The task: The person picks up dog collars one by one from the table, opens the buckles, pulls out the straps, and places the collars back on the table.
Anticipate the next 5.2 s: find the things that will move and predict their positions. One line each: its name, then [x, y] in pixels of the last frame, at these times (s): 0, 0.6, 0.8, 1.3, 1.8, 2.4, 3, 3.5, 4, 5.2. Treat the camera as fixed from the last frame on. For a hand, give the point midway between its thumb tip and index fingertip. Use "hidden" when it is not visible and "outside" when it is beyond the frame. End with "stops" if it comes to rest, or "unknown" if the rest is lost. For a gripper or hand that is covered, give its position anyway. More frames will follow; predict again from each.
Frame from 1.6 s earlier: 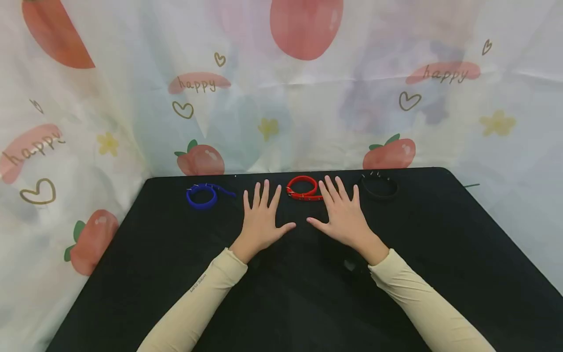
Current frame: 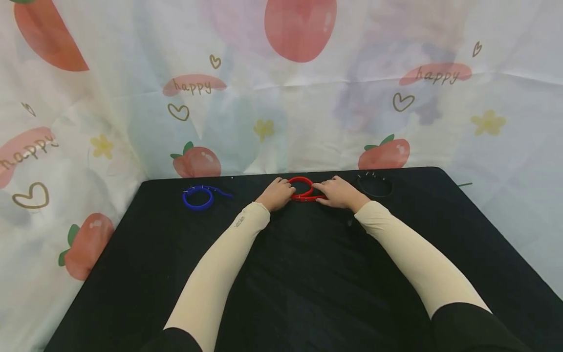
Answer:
red dog collar: [302, 191] [303, 196] [302, 199] [303, 208] [306, 207] [308, 204] [304, 215] [304, 207] [304, 212] [311, 216]
left hand: [302, 198] [304, 204] [303, 206] [303, 215] [304, 214] [310, 206] [311, 214] [306, 208] [307, 212] [321, 216]
right hand: [324, 195] [323, 204] [322, 208] [323, 218] [325, 215] [325, 207] [326, 213] [333, 209] [335, 213] [327, 214]

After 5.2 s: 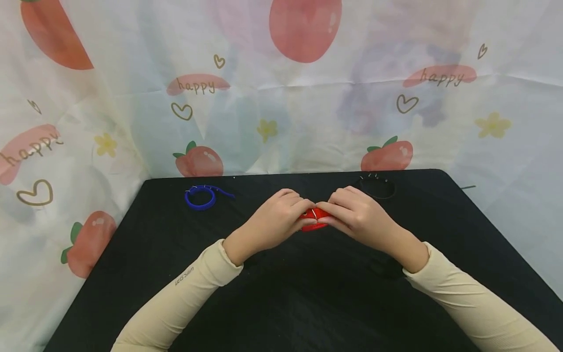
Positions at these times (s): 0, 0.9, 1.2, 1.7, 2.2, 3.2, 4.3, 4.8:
red dog collar: [313, 217] [317, 211] [320, 209] [326, 219] [320, 216] [317, 215] [313, 218] [312, 211]
left hand: [323, 217] [319, 211] [320, 212] [338, 226] [319, 215] [320, 218] [320, 217] [313, 212]
right hand: [329, 215] [340, 211] [338, 210] [339, 209] [343, 216] [334, 218] [329, 218] [342, 211]

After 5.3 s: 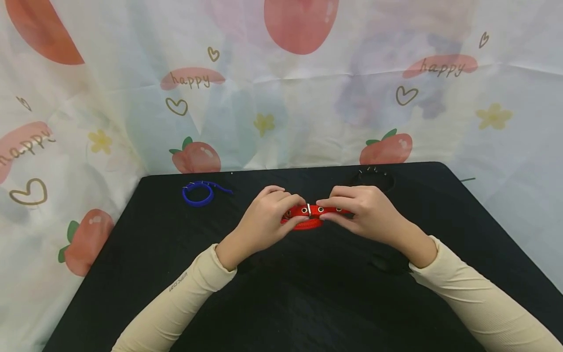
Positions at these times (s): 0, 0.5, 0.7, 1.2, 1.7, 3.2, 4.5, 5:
right hand: [330, 213] [330, 214] [340, 210] [334, 213] [338, 208] [334, 206] [340, 210] [341, 216]

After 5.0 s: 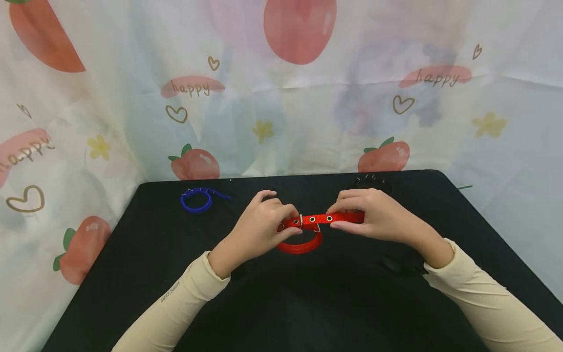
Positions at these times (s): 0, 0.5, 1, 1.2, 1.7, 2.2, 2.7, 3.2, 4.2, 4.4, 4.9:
left hand: [308, 227] [316, 233] [310, 232] [316, 233] [312, 235] [317, 237] [310, 242] [312, 230] [309, 229] stops
right hand: [340, 223] [322, 235] [328, 231] [325, 232] [317, 232] [319, 236] [324, 233] stops

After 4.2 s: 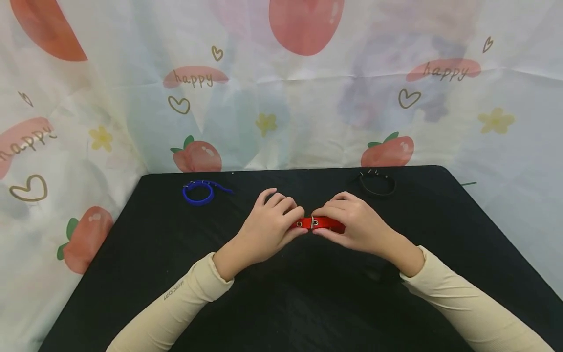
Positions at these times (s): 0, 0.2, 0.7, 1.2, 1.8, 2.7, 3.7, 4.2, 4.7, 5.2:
right hand: [323, 225] [324, 223] [325, 226] [326, 224] [326, 230] [334, 219] [323, 223] [332, 215] stops

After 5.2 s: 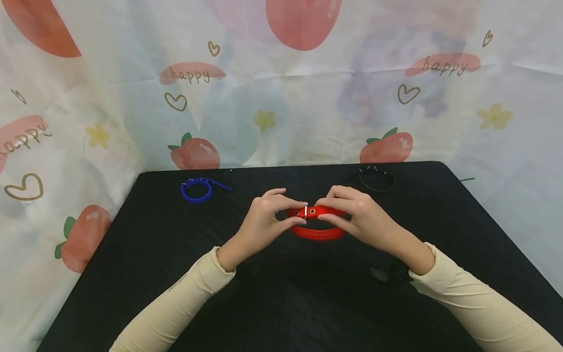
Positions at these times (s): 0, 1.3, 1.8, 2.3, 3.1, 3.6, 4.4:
red dog collar: [314, 216] [315, 214] [320, 214] [320, 217] [314, 218] [311, 218] [306, 227]
left hand: [315, 214] [311, 223] [314, 235] [319, 240] [314, 216] [314, 219] [316, 227]
right hand: [328, 215] [335, 213] [339, 212] [341, 214] [334, 216] [330, 223] [328, 226]

